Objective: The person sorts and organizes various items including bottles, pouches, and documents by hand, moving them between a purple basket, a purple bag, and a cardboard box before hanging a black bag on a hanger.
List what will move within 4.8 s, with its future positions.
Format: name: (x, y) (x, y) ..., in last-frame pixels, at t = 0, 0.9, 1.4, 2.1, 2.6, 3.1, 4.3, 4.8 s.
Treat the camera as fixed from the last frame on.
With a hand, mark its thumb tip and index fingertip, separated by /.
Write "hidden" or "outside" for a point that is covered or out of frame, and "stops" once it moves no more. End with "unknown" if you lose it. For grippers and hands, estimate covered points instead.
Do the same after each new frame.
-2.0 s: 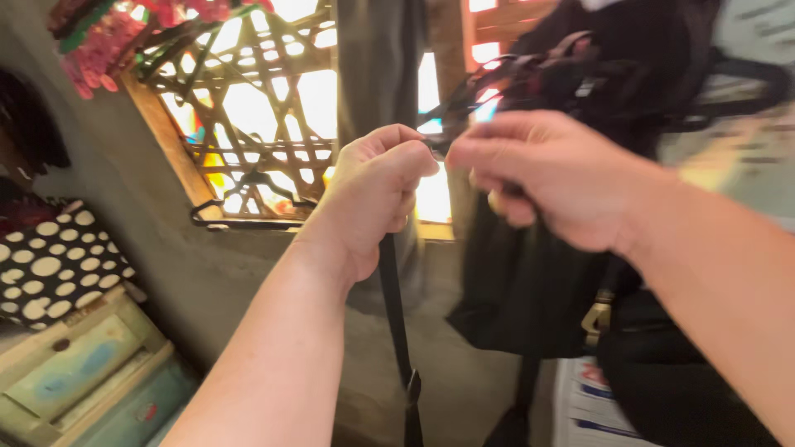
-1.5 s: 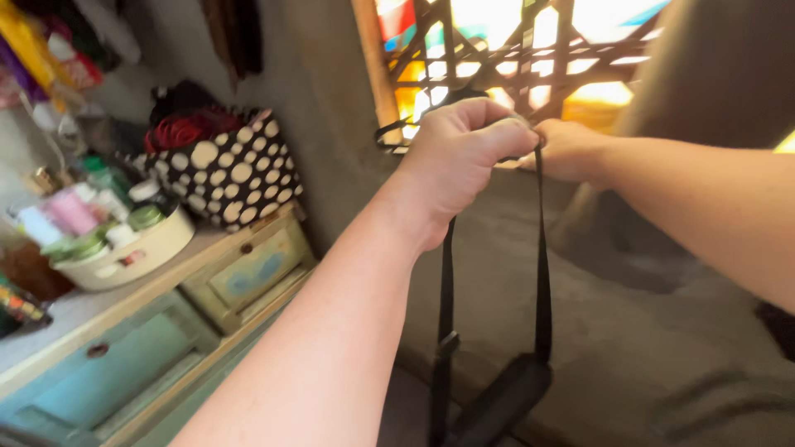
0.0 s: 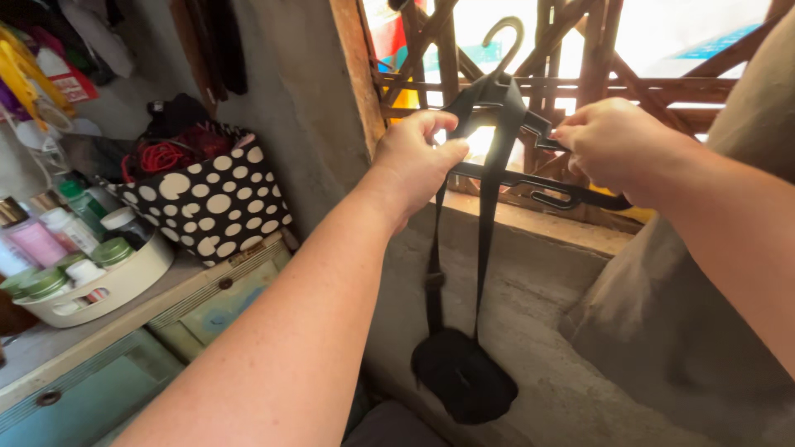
small black sling bag: (463, 376) (463, 402) (463, 402) hidden hidden hidden hidden hidden
black plastic hanger: (515, 143) (434, 147) (434, 147) hidden hidden hidden hidden hidden
left hand: (466, 148)/(454, 126) (449, 184)/(442, 172) (299, 307)/(321, 303) outside unknown
right hand: (556, 133)/(550, 148) (448, 194)/(444, 161) (297, 343)/(283, 312) unknown

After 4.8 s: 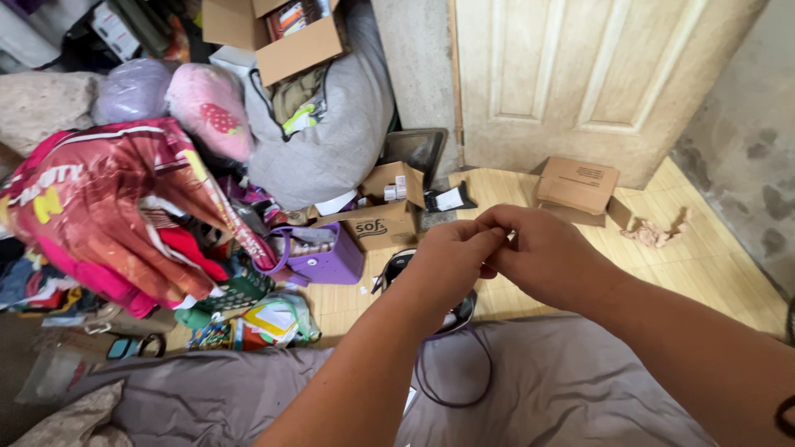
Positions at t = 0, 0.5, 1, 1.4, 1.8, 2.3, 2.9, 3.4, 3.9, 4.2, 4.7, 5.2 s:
green-trimmed mesh pouch with papers: (277, 320) (277, 320) (277, 320) (277, 320) (277, 320) (277, 320) (277, 320) (276, 269) (279, 254) (278, 257) (277, 260) (276, 266)
left hand: (500, 233)/(509, 247) (356, 241)/(373, 242) (180, 285)/(204, 291) (173, 305)/(193, 306) (220, 296)/(233, 293) (252, 277)/(264, 281) (277, 301)/(282, 303) (291, 291)/(291, 291) (284, 276)/(287, 281) (282, 280)/(281, 281) (276, 284)/(269, 283) (276, 280)/(277, 279)
right hand: (484, 253)/(474, 245) (354, 264)/(341, 254) (178, 310)/(175, 301) (158, 330)/(157, 314) (207, 311)/(206, 303) (253, 287)/(252, 285) (325, 294)/(339, 289) (324, 291)/(326, 294) (346, 257)/(351, 256) (346, 261)/(351, 260) (327, 259)/(327, 249) (330, 251)/(330, 249)

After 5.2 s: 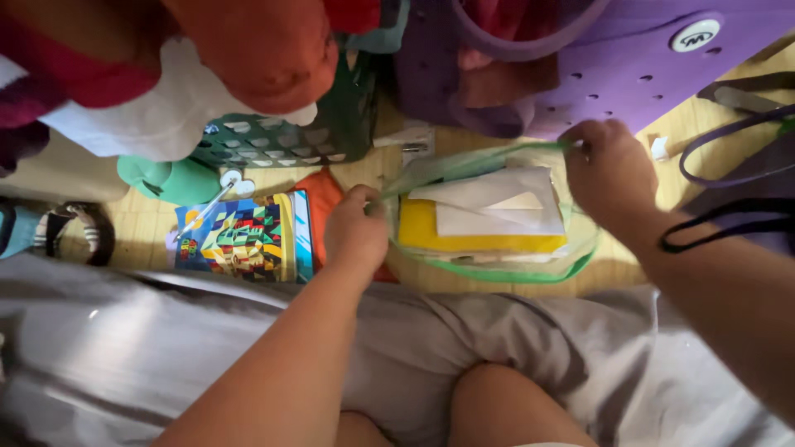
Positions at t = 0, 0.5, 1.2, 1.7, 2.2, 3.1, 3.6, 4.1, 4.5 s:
green-trimmed mesh pouch with papers: (487, 217) (519, 238) (493, 257) (494, 253) (492, 235) (47, 445) (17, 435) stops
stack of colorful booklets: (245, 236) (245, 236) (245, 236) (245, 236) (245, 236) (245, 236) (245, 236) (262, 224) (262, 218)
left hand: (378, 202)/(376, 196) (416, 260)/(413, 249) (363, 241)/(359, 234) (451, 303)/(462, 290) (407, 266)/(414, 251) outside (278, 279)/(273, 260) (311, 283)/(310, 287) (311, 275)/(316, 275)
right hand: (568, 145)/(562, 140) (492, 206)/(489, 200) (623, 232)/(639, 250) (573, 251)/(601, 204) (610, 193)/(585, 177) outside/(108, 445) (337, 267)/(344, 270) (316, 247)/(330, 248) (304, 239)/(313, 241)

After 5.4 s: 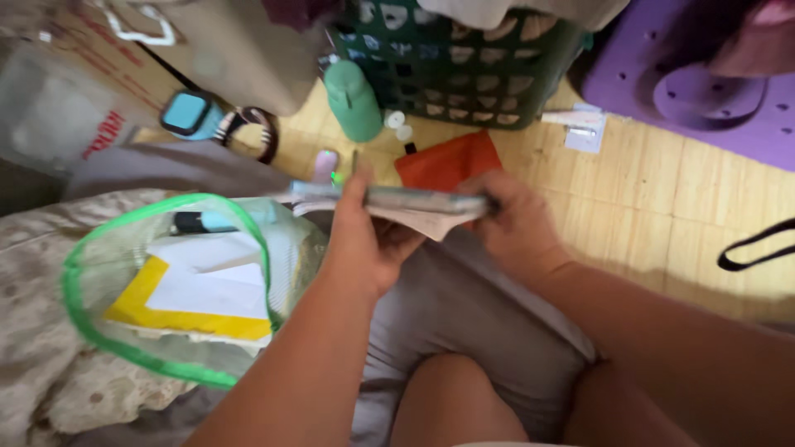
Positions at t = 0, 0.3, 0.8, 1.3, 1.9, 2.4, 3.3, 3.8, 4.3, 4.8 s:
green-trimmed mesh pouch with papers: (193, 283) (193, 283) (193, 283) (217, 252) (256, 202) stops
stack of colorful booklets: (397, 207) (376, 243) (341, 382) (293, 265) stops
orange zip pouch: (450, 165) (450, 165) (450, 165) (450, 165) (437, 167) (495, 144) (348, 341) (348, 248) stops
thin metal tool: (355, 161) (355, 161) (355, 161) (355, 161) (355, 161) (355, 161) (355, 161) (355, 161) (355, 161) (395, 144)
left hand: (355, 176)/(388, 186) (365, 247)/(365, 220) (322, 378)/(312, 339) (331, 263)/(317, 259) (417, 216)/(407, 200) (427, 145)/(425, 130) (309, 257)/(308, 243) (392, 187)/(380, 169) (399, 175)/(391, 161) (398, 168)/(392, 168)
right hand: (483, 212)/(468, 192) (447, 289)/(423, 237) (392, 283)/(401, 286) (421, 245)/(432, 225) (460, 202)/(470, 199) (518, 205)/(509, 170) (396, 292)/(404, 301) (418, 193)/(417, 182) (430, 127)/(425, 96) (464, 167)/(469, 162)

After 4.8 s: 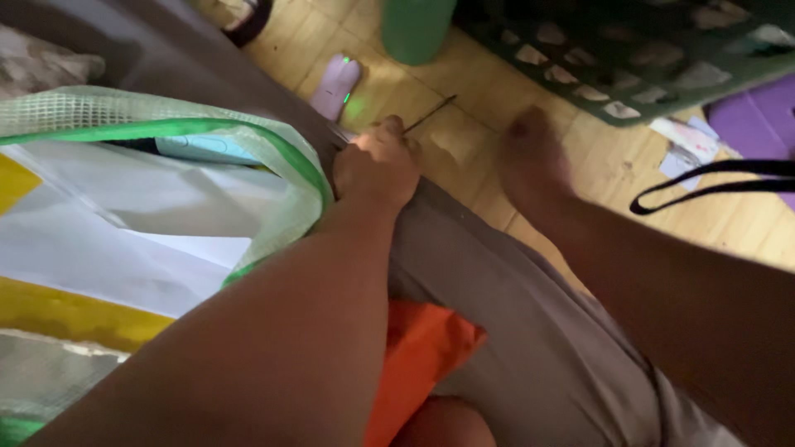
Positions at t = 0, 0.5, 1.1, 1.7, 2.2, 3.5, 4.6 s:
thin metal tool: (426, 115) (594, 108) (679, 156) (673, 97) (662, 111) hidden hidden
small white tube: (679, 134) (679, 134) (641, 120) (580, 188) (583, 205) (389, 342) hidden
small white printed card: (684, 159) (684, 159) (684, 159) (684, 159) (680, 124) (410, 176) outside
left hand: (405, 138)/(395, 134) (510, 134)/(485, 129) (545, 181)/(512, 189) (556, 122)/(538, 144) (556, 134)/(529, 151) (361, 141)/(361, 161) unknown
right hand: (500, 152)/(505, 144) (568, 148)/(570, 138) (631, 136)/(642, 116) (580, 207)/(545, 195) (618, 149)/(614, 150) (433, 213)/(442, 222) unknown

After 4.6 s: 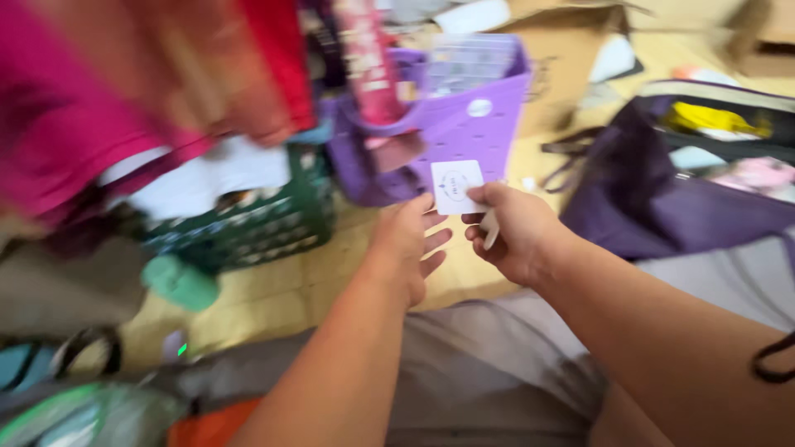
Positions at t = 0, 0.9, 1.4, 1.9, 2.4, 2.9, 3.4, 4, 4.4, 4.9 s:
small white printed card: (457, 186) (687, 124) outside stops
dark purple fabric tote bag: (689, 174) (689, 174) (689, 174) (715, 202) (726, 199) (726, 199) hidden hidden hidden hidden
yellow and white product box: hidden outside outside outside outside outside outside outside outside (777, 81)
left hand: (429, 198)/(436, 200) (701, 84)/(670, 105) (623, 113)/(610, 129) (622, 101)/(613, 116) outside outside/(786, 184) (762, 143)/(763, 132) (767, 142)/(764, 125) (763, 147)/(762, 126) (777, 141)/(781, 126)
right hand: (474, 194)/(472, 200) outside/(773, 87) (700, 141)/(686, 143) (779, 137)/(763, 137) outside outside (785, 184)/(790, 161) outside outside outside

